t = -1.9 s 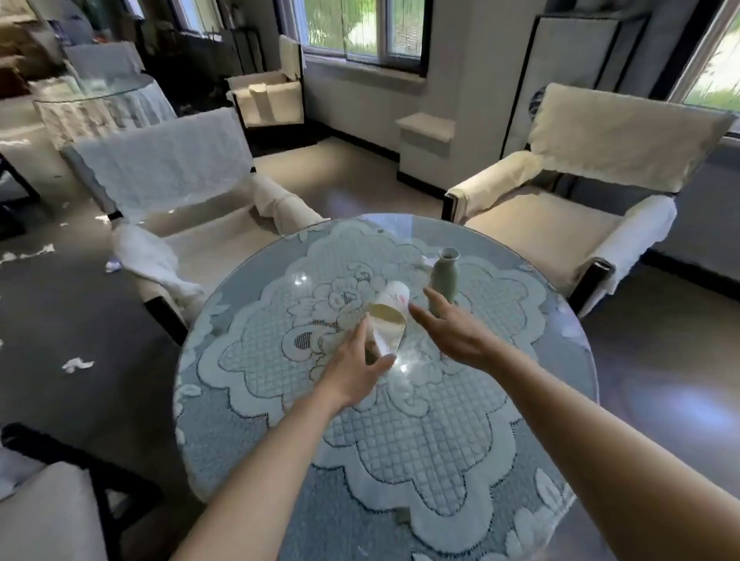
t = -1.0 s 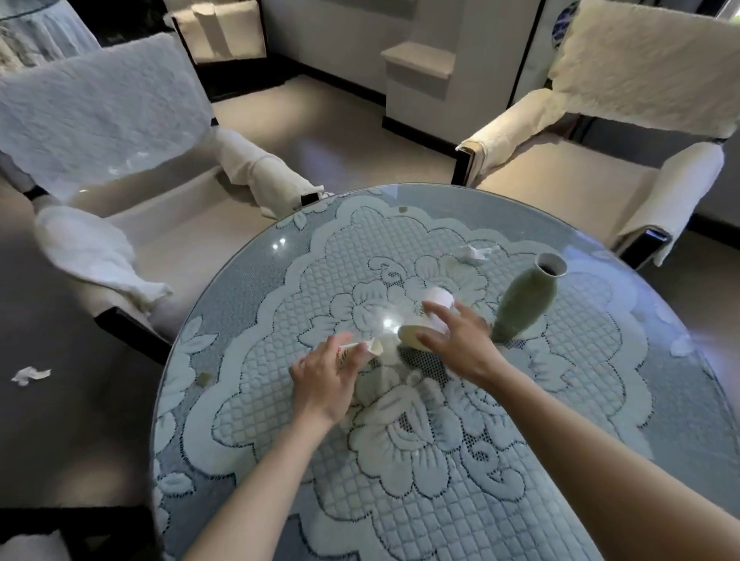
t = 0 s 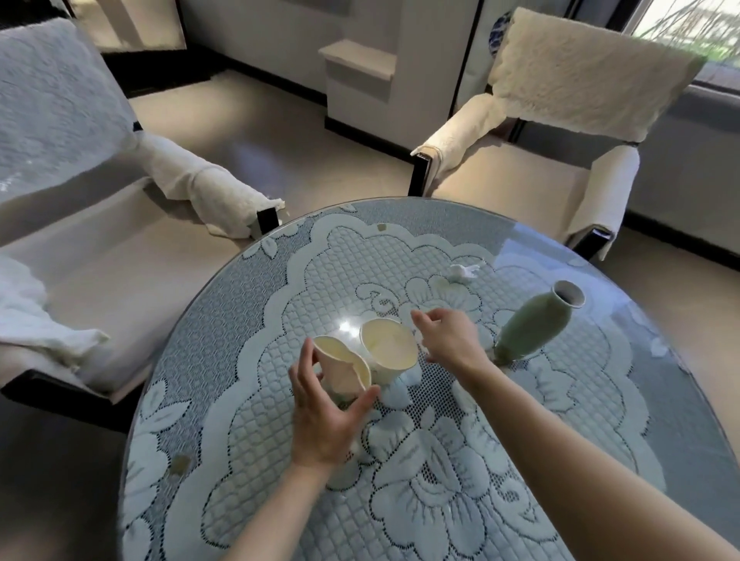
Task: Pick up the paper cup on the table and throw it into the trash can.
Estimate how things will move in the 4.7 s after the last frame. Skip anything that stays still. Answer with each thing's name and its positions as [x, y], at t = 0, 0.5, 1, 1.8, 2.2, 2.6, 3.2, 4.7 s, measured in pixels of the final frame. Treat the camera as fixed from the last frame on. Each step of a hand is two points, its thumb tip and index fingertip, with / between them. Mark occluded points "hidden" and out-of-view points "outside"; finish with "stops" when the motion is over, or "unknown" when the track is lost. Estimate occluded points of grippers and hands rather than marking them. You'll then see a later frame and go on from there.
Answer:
crushed paper cup: [341, 370] [342, 338] [347, 344] [313, 384] [54, 496] outside outside outside
round white paper cup: [387, 349] [387, 349] [387, 349] [378, 340] [229, 358] outside outside outside
small crumpled tissue: [462, 272] [436, 282] [390, 323] [383, 338] [214, 368] outside outside outside
left hand: [381, 391]/[313, 334] [371, 358]/[327, 309] [373, 352]/[331, 314] [358, 405]/[269, 331] [162, 470]/[26, 415] outside outside outside
right hand: [411, 307]/[417, 323] [439, 283]/[435, 282] [385, 330]/[388, 317] [364, 374]/[374, 309] [169, 413]/[210, 324] outside outside outside

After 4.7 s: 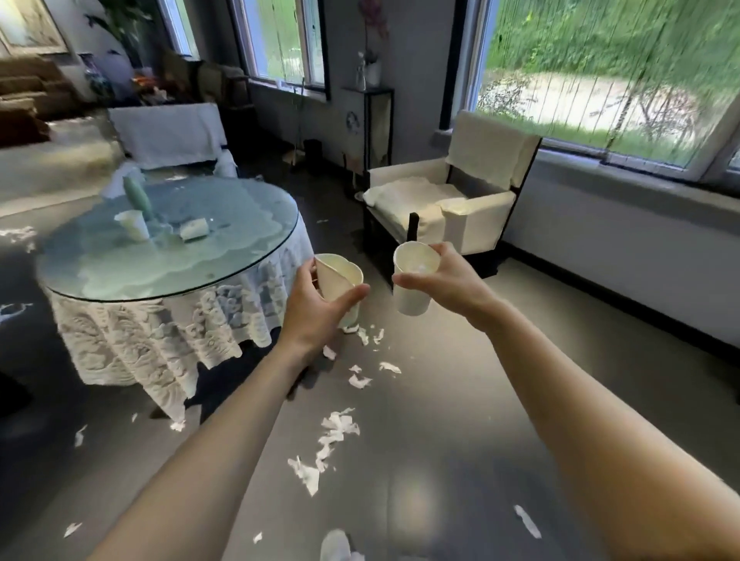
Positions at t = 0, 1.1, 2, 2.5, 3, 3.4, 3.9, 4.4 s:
crushed paper cup: [339, 283] [337, 116] [306, 85] [295, 87] [300, 103] [309, 133] hidden hidden
round white paper cup: [414, 275] [359, 112] [322, 90] [308, 89] [309, 106] [315, 138] hidden hidden
small crumpled tissue: [417, 266] [359, 108] [320, 91] [308, 86] [309, 105] [315, 137] hidden hidden
left hand: [367, 284]/[321, 255] [345, 111]/[328, 110] [312, 82]/[301, 84] [300, 85]/[291, 85] [303, 102]/[298, 103] [310, 133]/[308, 133] [308, 109]/[313, 109] [323, 76]/[333, 71]
right hand: [391, 272]/[420, 243] [353, 108]/[361, 105] [317, 86]/[324, 85] [303, 85]/[310, 86] [306, 104]/[311, 105] [310, 135]/[319, 138] [310, 112]/[317, 115] [325, 77]/[332, 76]

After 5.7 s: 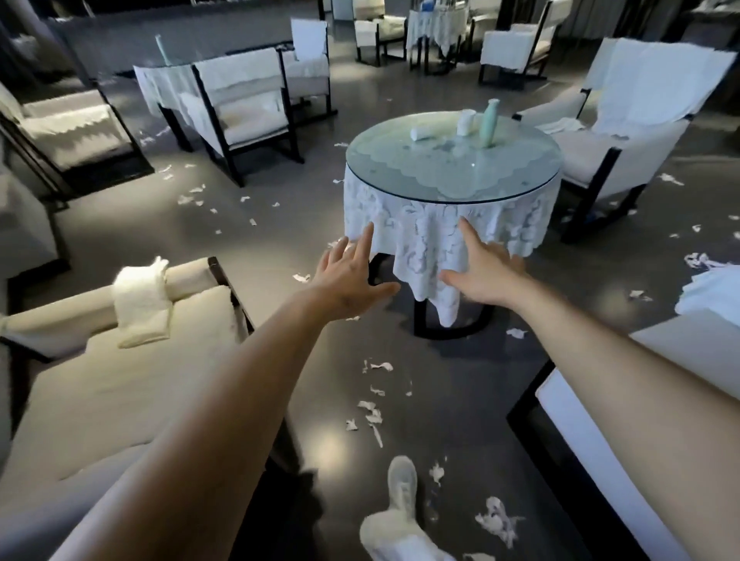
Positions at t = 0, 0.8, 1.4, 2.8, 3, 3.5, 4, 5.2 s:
dented paper cup with leaf print: [420, 133] [420, 133] [420, 133] [431, 118] [428, 117] [448, 83] [518, 116] hidden
white paper cup with red mark: [466, 121] [466, 121] [466, 121] [464, 121] [462, 120] [476, 83] [555, 142] hidden
left hand: [395, 281]/[368, 220] [412, 110]/[398, 86] [433, 121]/[424, 105] [436, 122]/[427, 113] [433, 121]/[423, 111] [455, 90]/[450, 80] [518, 132]/[526, 106] unknown
right hand: [440, 266]/[464, 212] [424, 104]/[441, 97] [445, 121]/[453, 130] [452, 116]/[478, 110] [452, 117]/[471, 114] [464, 83]/[486, 77] [539, 131]/[577, 132] unknown

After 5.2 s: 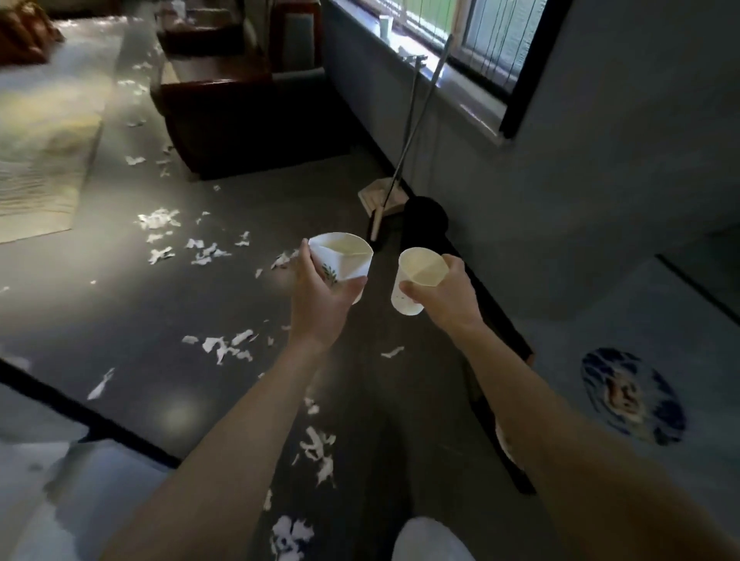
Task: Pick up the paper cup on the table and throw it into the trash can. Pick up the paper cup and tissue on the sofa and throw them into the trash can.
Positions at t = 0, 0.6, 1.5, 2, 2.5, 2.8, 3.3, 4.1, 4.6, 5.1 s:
dented paper cup with leaf print: [341, 261] [407, 126] [419, 212] hidden hidden hidden hidden hidden hidden hidden
white paper cup with red mark: [417, 279] [449, 140] [430, 221] hidden hidden hidden hidden hidden hidden hidden
left hand: [365, 273]/[307, 235] [419, 127]/[395, 109] [427, 209]/[418, 201] [391, 101]/[377, 92] outside outside outside outside outside outside
right hand: [401, 280]/[440, 250] [438, 128]/[462, 124] [431, 211]/[452, 215] [401, 101]/[416, 98] outside outside outside outside outside outside

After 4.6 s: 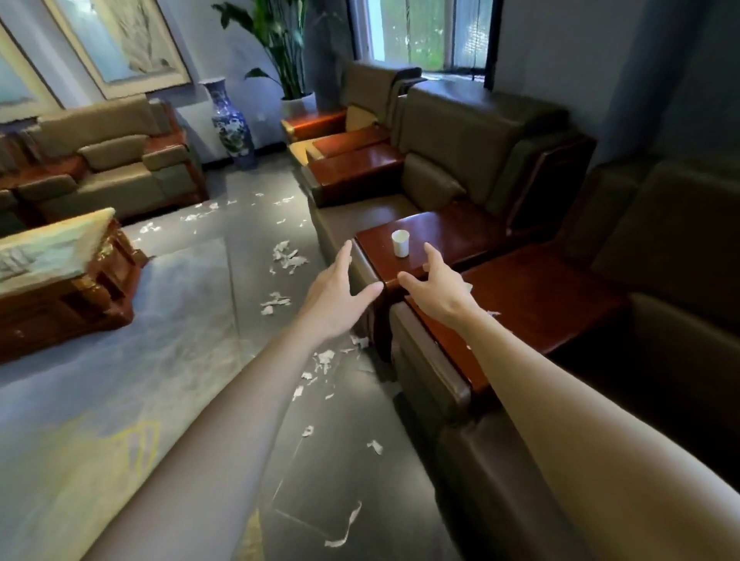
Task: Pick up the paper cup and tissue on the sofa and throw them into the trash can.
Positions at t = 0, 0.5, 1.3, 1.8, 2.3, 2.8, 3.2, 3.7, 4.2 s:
squashed oval paper cup: [456, 298] [456, 298] [460, 296] [440, 275] [373, 250] [377, 240] [385, 240] [394, 241] [433, 258]
round white paper cup: [400, 243] [400, 243] [400, 243] [400, 243] [400, 243] [400, 243] [400, 243] [407, 240] [481, 272]
torn white tissue strips: [482, 332] [482, 332] [482, 327] [474, 276] [401, 223] [399, 229] [401, 231] [407, 230] [484, 259]
left hand: [381, 281]/[347, 239] [434, 243]/[430, 225] [459, 304]/[459, 279] [440, 278]/[436, 262] [375, 251]/[369, 239] [378, 242]/[373, 230] [386, 242]/[381, 231] [395, 248]/[394, 230] [430, 265]/[429, 245]
right hand: [398, 271]/[426, 241] [454, 253]/[479, 254] [476, 329]/[494, 323] [475, 274]/[473, 277] [401, 225]/[402, 227] [403, 233]/[403, 234] [406, 230]/[408, 230] [399, 236]/[407, 234] [470, 266]/[501, 272]

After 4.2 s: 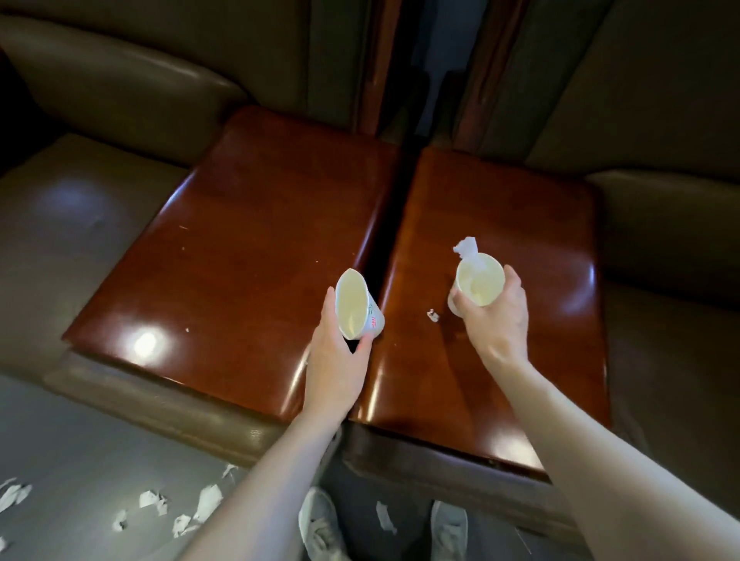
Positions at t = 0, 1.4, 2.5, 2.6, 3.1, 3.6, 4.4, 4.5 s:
squashed oval paper cup: [356, 305] [383, 295] [416, 304] [417, 297] [435, 269] [440, 312] [402, 307] [401, 306]
round white paper cup: [476, 283] [509, 292] [500, 289] [508, 286] [617, 314] [536, 355] [477, 326] [477, 326]
torn white tissue strips: [469, 256] [505, 272] [497, 269] [505, 265] [627, 273] [550, 325] [483, 303] [483, 303]
left hand: [370, 329]/[327, 283] [398, 318]/[364, 274] [434, 325]/[394, 281] [436, 320]/[402, 279] [461, 306]/[424, 234] [463, 350]/[425, 272] [426, 328]/[382, 282] [424, 326]/[381, 282]
right hand: [453, 285]/[506, 263] [446, 295]/[447, 291] [476, 295]/[517, 264] [484, 293]/[523, 260] [584, 306]/[654, 274] [505, 349]/[574, 324] [514, 289]/[520, 285] [500, 285]/[504, 279]

